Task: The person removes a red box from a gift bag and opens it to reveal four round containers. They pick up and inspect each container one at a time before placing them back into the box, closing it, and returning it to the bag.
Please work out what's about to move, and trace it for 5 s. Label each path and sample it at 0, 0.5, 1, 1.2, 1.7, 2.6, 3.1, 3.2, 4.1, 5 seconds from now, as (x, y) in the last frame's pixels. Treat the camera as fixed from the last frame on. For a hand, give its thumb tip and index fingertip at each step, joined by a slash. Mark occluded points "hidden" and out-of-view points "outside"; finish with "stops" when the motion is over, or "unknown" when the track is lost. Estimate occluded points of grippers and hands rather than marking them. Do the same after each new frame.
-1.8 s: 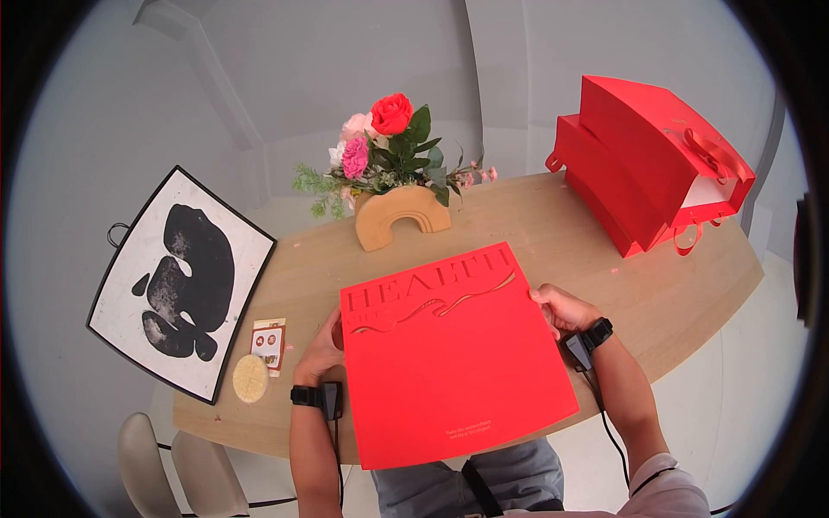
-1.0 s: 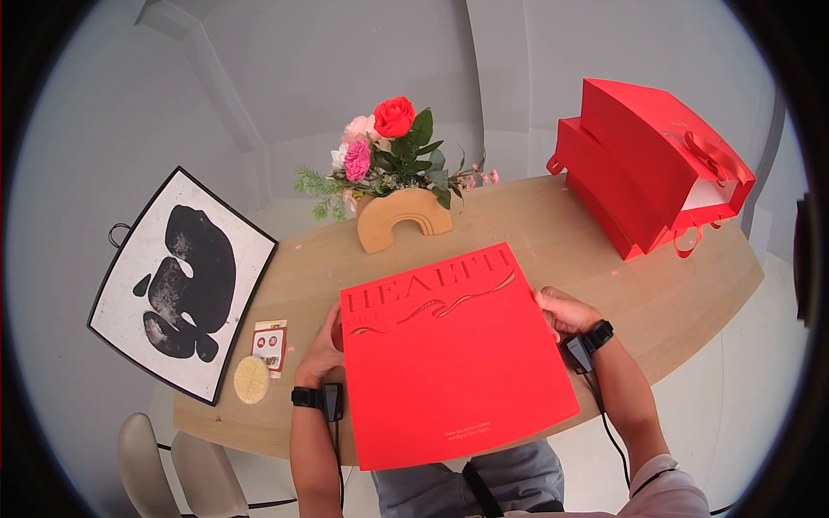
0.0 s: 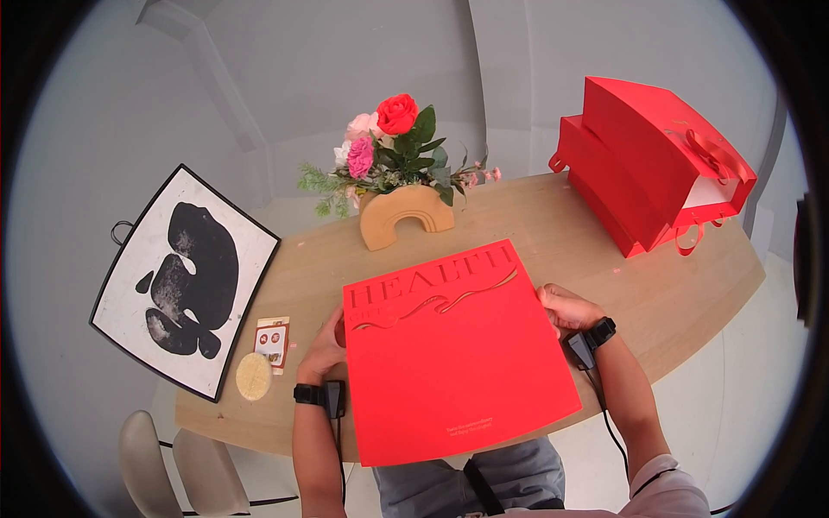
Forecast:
right hand: (541, 285)/(530, 323) (539, 284)/(547, 319) (536, 283)/(547, 321) (536, 282)/(544, 323) (534, 280)/(545, 320) (534, 280)/(532, 315) stops

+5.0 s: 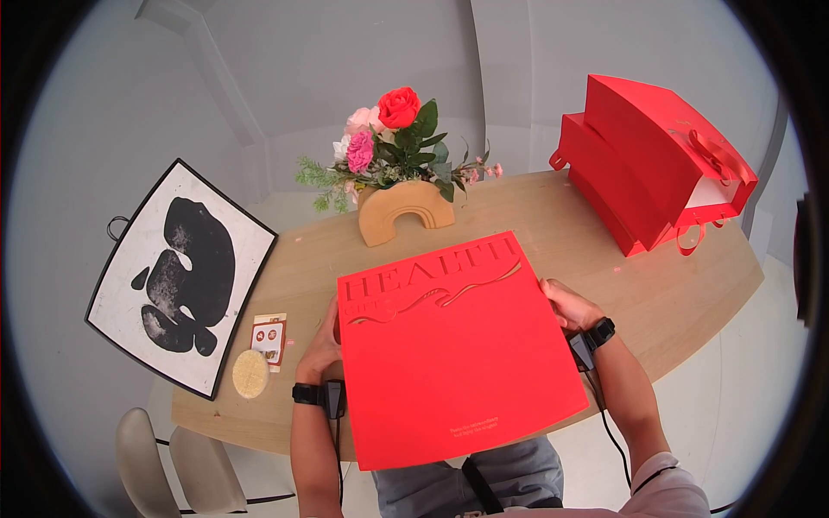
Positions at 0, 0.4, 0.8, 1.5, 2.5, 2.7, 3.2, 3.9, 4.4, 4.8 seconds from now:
red box lid: (456, 350) (457, 351) (458, 348) (450, 352) (444, 354) (444, 354) (442, 355) (440, 351) (443, 347) (396, 370)
left hand: (370, 351)/(348, 287) (373, 346)/(348, 288) (370, 354)/(345, 285) (366, 344)/(344, 287) (359, 352)/(342, 288) (359, 353)/(341, 288) (354, 353)/(342, 290) (349, 342)/(334, 284) (329, 344)/(303, 269) (214, 325)/(249, 288)
right hand: (541, 274)/(532, 310) (541, 269)/(523, 298) (544, 269)/(525, 297) (538, 274)/(525, 310) (534, 280)/(521, 313) (533, 279)/(522, 314) (529, 279)/(519, 316) (530, 270)/(506, 287) (570, 247)/(539, 258) (537, 206)/(495, 256)

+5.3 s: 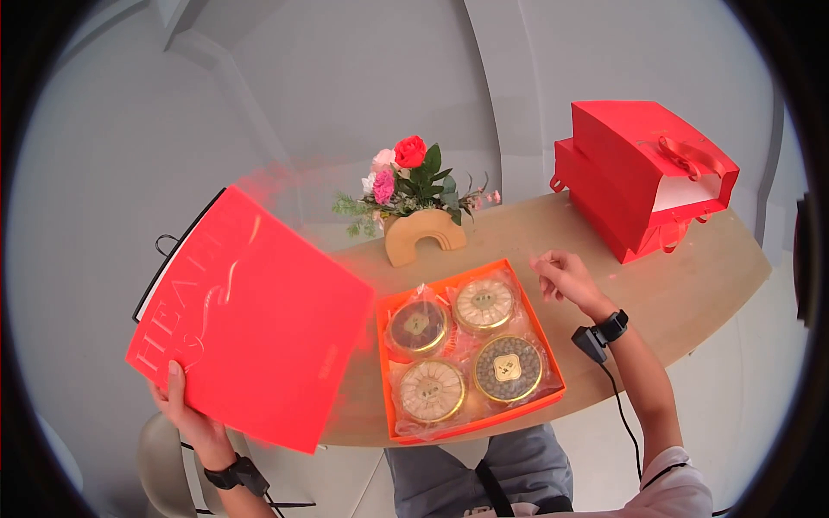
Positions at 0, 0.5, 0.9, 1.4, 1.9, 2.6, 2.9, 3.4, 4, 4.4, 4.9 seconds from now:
red box lid: (253, 321) (267, 334) (264, 336) (259, 332) (256, 335) (249, 323) (238, 317) (239, 318) (238, 324) stops
left hand: (171, 361)/(167, 337) (221, 351)/(204, 349) (219, 359)/(201, 359) (208, 355)/(199, 355) (207, 353)/(199, 355) (201, 337)/(187, 333) (194, 326)/(183, 325) (191, 324)/(183, 324) (190, 336)/(182, 337) (195, 339)/(184, 348) (206, 341)/(178, 347)
right hand: (536, 254)/(535, 271) (525, 313)/(520, 298) (529, 307)/(514, 289) (532, 289)/(520, 287) (534, 291)/(518, 291) (541, 282)/(526, 286) stops

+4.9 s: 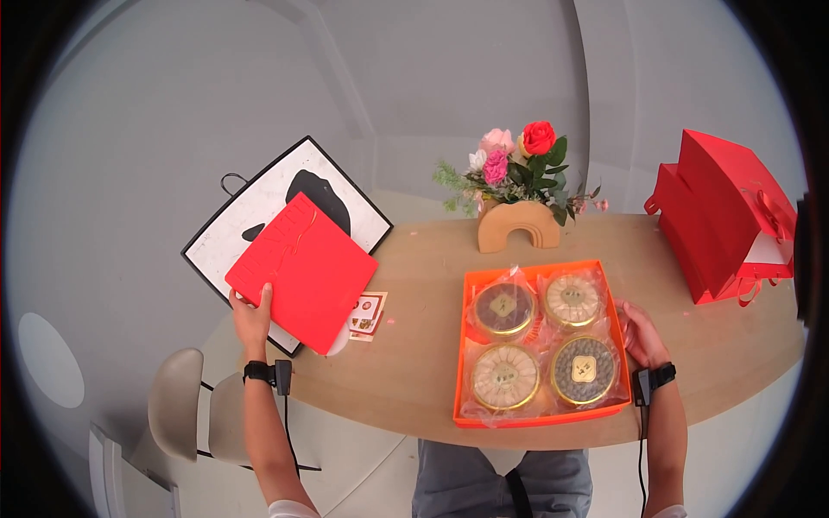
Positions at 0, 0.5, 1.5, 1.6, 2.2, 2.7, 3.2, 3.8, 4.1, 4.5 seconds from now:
left hand: (269, 285)/(235, 285) (278, 299)/(241, 298) (515, 323)/(522, 279) (515, 336)/(528, 287) (500, 321)/(520, 285) (501, 260)/(507, 257) (476, 224)/(479, 225) (446, 219)/(450, 226) stops
right hand: (627, 300)/(611, 301) (627, 302)/(610, 301) (625, 302)/(609, 303) (624, 304)/(609, 303) (617, 318)/(606, 298) (608, 304)/(612, 262) (504, 332)/(487, 289) (489, 344)/(480, 292) (486, 342)/(479, 289) (490, 335)/(485, 282)

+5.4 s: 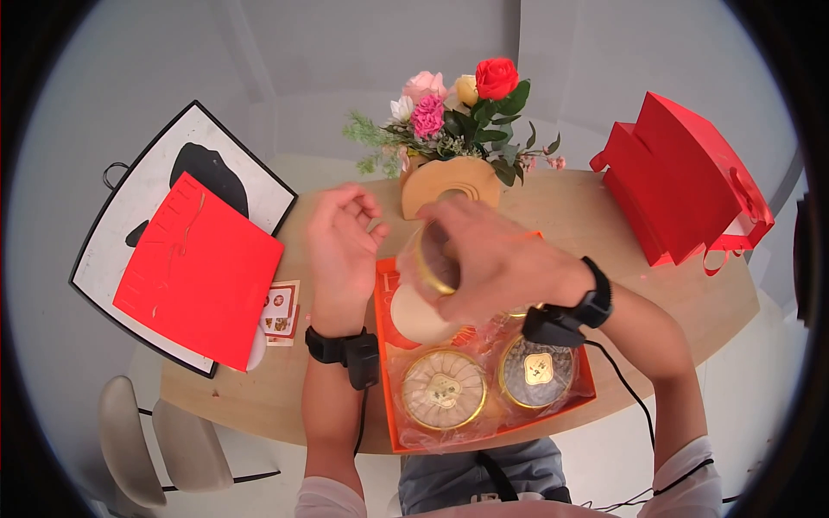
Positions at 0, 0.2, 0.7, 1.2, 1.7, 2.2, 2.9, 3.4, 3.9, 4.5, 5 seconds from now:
wrapped round gold-rimmed container with dark red contents: (447, 256) (488, 239) (501, 236) (506, 264) (511, 273) (508, 278) (507, 279) (498, 264) (487, 261) (454, 213) (472, 215)
left hand: (347, 187)/(360, 189) (438, 207)/(443, 193) (479, 251)/(454, 186) (513, 325)/(475, 192) (504, 362)/(476, 196) (492, 361)/(472, 201) (503, 325)/(468, 200) (493, 292)/(443, 180) (481, 281)/(457, 204) (391, 205)/(432, 187) (455, 210)/(454, 190)
right hand: (448, 292)/(436, 217) (494, 281)/(478, 176) (522, 321)/(550, 167) (518, 339)/(540, 187) (524, 341)/(540, 197) (526, 335)/(530, 206) (524, 341)/(527, 196) (553, 321)/(540, 185) (546, 285)/(551, 210) (595, 212)/(607, 196) (537, 276)/(554, 177)

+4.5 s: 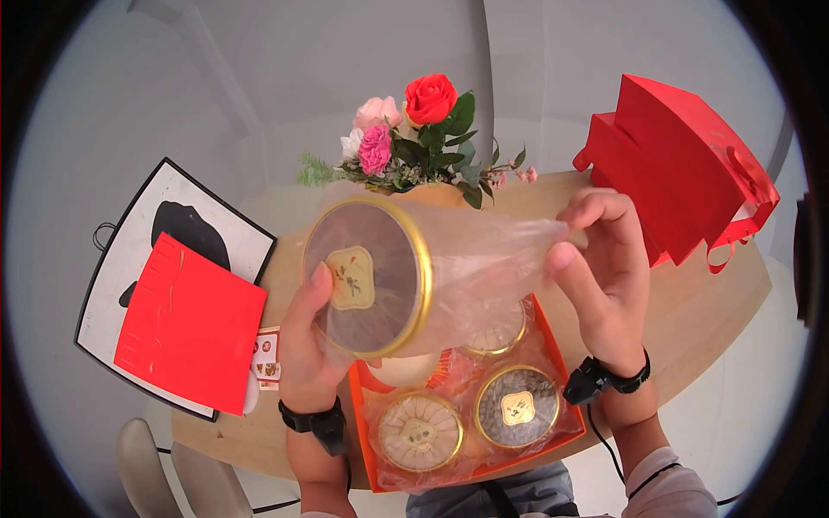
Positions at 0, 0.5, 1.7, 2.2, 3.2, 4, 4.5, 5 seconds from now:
wrapped round gold-rimmed container with dark red contents: (374, 277) (410, 266) (453, 308) (424, 280) (447, 302) (455, 310) stops
left hand: (308, 278)/(358, 244) (378, 271)/(390, 239) (424, 340)/(412, 241) (385, 279)/(383, 231) (409, 294)/(413, 241) (426, 308)/(440, 263) (421, 299)/(437, 258) (402, 278)/(436, 262)
right hand: (546, 253)/(562, 228) (480, 333)/(492, 214) (486, 360)/(467, 231) (501, 311)/(505, 223) (484, 325)/(470, 237) (482, 345)/(477, 231) (482, 350)/(476, 237) (478, 385)/(465, 226)

